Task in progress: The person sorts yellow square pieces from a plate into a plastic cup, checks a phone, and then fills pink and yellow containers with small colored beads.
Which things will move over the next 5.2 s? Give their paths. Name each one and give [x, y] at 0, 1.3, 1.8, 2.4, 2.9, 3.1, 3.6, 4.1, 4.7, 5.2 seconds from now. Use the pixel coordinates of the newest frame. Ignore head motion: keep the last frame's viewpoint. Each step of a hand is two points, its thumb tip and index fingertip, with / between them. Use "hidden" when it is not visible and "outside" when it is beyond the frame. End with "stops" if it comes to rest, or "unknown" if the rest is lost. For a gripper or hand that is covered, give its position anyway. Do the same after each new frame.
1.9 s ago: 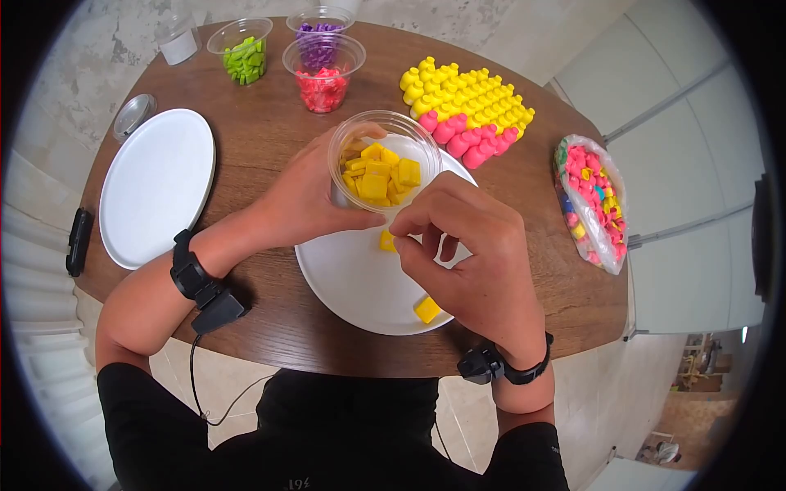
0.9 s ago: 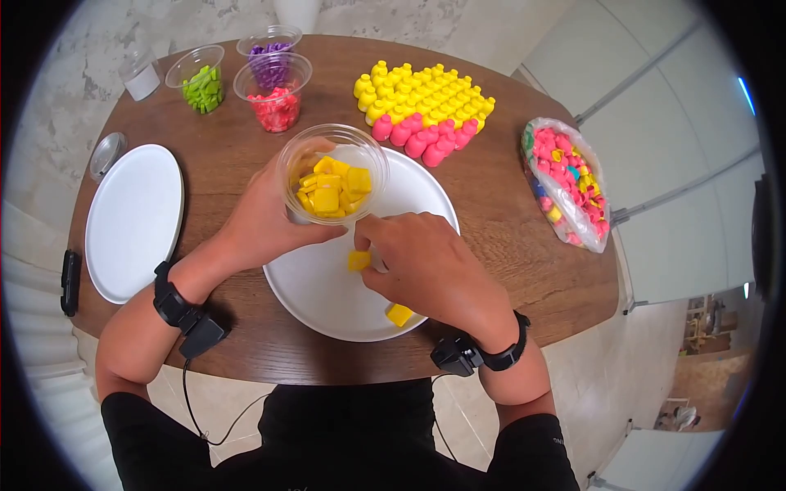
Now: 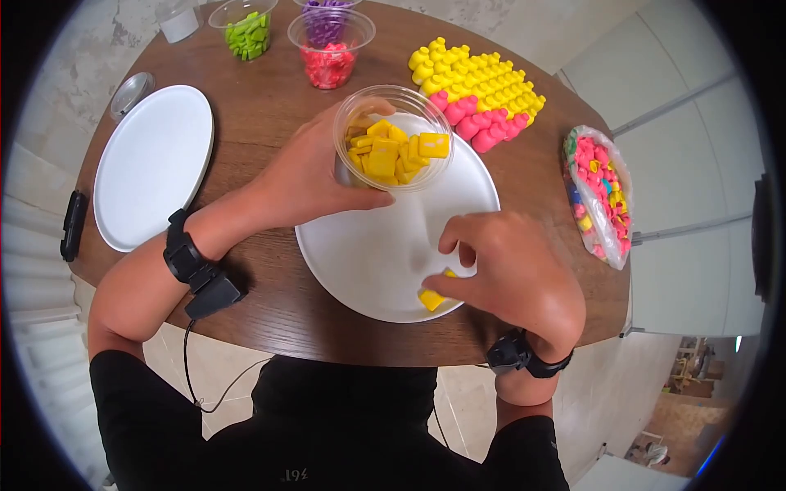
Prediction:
clear plastic cup of yellow pieces: [392, 141] [392, 142] [397, 161] [402, 158] [379, 76] [398, 103] [261, 57] [253, 60] stops
yellow square piece: [434, 295] [415, 285] [459, 186] hidden hidden hidden hidden hidden hidden hidden
left hand: [381, 199]/[386, 111] [383, 201]/[389, 112] [377, 215]/[401, 124] [381, 215]/[398, 118] [388, 160]/[384, 60] [397, 157]/[391, 60] [278, 95]/[253, 36] [235, 84]/[208, 13] [301, 110]/[362, 59] [302, 101]/[359, 35]
right hand: [442, 273]/[460, 254] [415, 288]/[412, 273] [436, 187]/[443, 168] [493, 157]/[510, 132] [496, 129]/[501, 130] [488, 128]/[495, 131] [481, 130]/[485, 136] [472, 126]/[471, 130] [472, 126]/[471, 132] [532, 30]/[523, 28]

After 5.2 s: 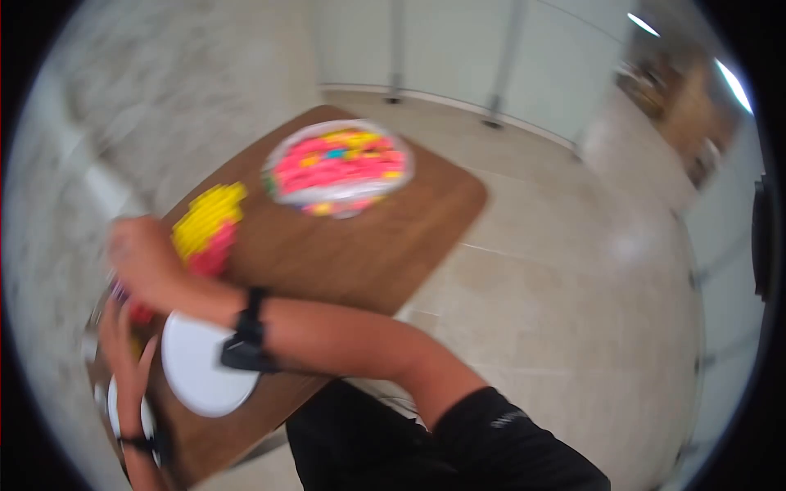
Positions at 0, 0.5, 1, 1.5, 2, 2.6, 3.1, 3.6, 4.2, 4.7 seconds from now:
left hand: [143, 343]/[124, 303] [155, 303]/[141, 279] [160, 312]/[160, 330] [161, 314]/[161, 334] [148, 313]/[156, 326] [152, 306]/[156, 324] [151, 311]/[152, 326] [142, 319]/[145, 331] outside outside
right hand: [118, 258]/[120, 257] [158, 171]/[177, 171] [94, 389]/[95, 351] [199, 405]/[201, 365] [330, 387]/[355, 360] [249, 394]/[251, 362] [167, 461]/[149, 435] [147, 306]/[167, 306] [206, 236]/[221, 243] [217, 219]/[231, 226]

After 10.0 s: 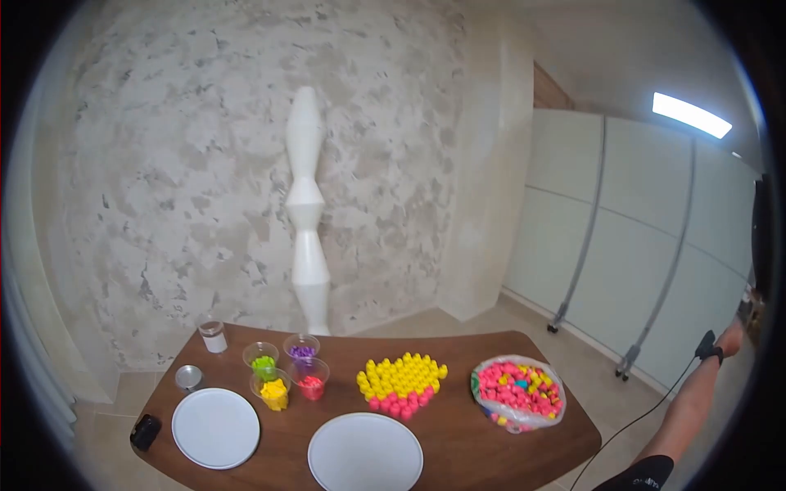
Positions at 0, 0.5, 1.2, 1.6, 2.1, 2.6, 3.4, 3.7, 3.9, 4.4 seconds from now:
small pink bottle body: hidden hidden hidden hidden hidden hidden [384, 419] [375, 421] [377, 421] [368, 430]
pink bottle top: hidden hidden hidden hidden hidden hidden [388, 414] [382, 418] [383, 419] [374, 429]
right hand: [738, 320]/[733, 329] [732, 285]/[725, 291] [730, 237]/[722, 241] [717, 260]/[703, 314] [378, 432]/[415, 442] [399, 398]/[408, 400] [391, 412]/[390, 414] [382, 411]/[382, 416] [380, 411]/[385, 417] [376, 422]/[388, 435]

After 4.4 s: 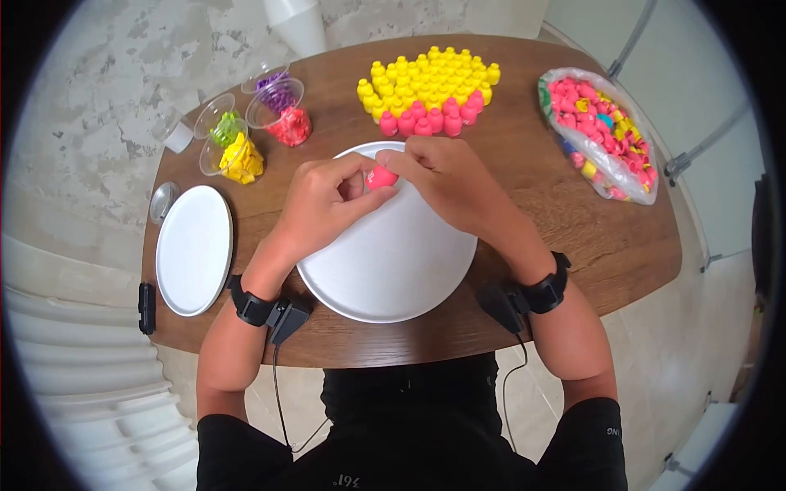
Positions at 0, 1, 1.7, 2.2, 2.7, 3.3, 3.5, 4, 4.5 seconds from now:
small pink bottle body: [378, 178] [377, 196] [408, 254] [427, 263] [444, 271] [425, 233] [413, 211] [401, 192] [405, 183]
pink bottle top: [389, 173] [386, 191] [422, 253] [445, 240] [450, 224] [440, 206] [438, 196] [412, 190] [418, 179]
left hand: [384, 193]/[374, 180] [389, 212]/[390, 196] [408, 266]/[414, 244] [409, 277]/[426, 254] [421, 288]/[410, 268] [400, 250]/[410, 229] [397, 229]/[405, 202] [390, 215]/[394, 189] [389, 208]/[388, 184]
right hand: [388, 159]/[417, 182] [380, 180]/[396, 203] [416, 247]/[450, 245] [441, 231]/[461, 236] [435, 210]/[453, 215] [428, 198]/[441, 200] [423, 194]/[443, 212] [400, 186]/[418, 210] [388, 197]/[407, 191]

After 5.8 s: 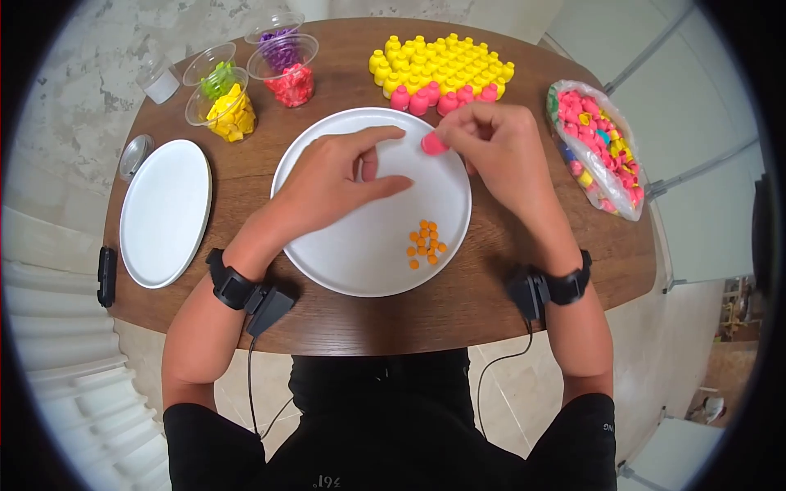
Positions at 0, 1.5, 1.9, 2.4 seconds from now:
small pink bottle body: [432, 145] [399, 196] [397, 205] [400, 207]
pink bottle top: [442, 137] [412, 191] [424, 194] [427, 199]
left hand: [395, 184]/[401, 147] [392, 211]/[402, 188] [389, 218]/[400, 196] [394, 221]/[402, 197]
right hand: [445, 131]/[443, 134] [420, 184]/[419, 188] [434, 185]/[433, 187] [429, 197]/[431, 197]

